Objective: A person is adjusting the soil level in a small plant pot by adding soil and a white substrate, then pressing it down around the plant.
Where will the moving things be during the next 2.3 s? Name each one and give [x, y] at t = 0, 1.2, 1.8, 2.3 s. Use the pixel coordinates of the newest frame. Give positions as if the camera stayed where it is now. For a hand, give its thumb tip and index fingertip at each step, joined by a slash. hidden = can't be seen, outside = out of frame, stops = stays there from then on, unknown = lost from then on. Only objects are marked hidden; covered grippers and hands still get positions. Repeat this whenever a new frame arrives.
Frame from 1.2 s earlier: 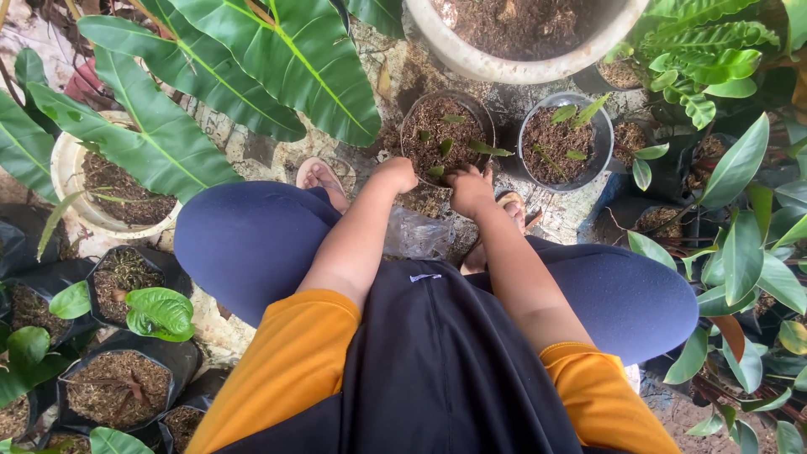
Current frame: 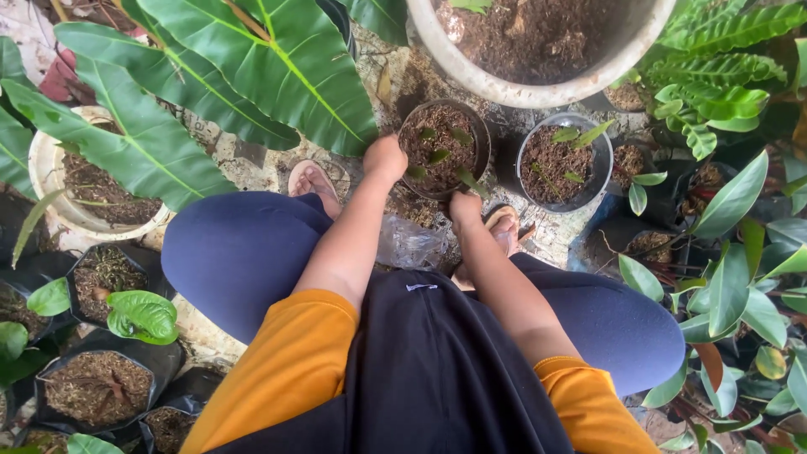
left hand: [403, 155]/[398, 146] [397, 162]/[420, 156] [394, 159]/[414, 150] [395, 163]/[406, 154]
right hand: [453, 191]/[449, 192] [432, 217]/[434, 218] [422, 197]/[418, 173] [423, 191]/[415, 168]

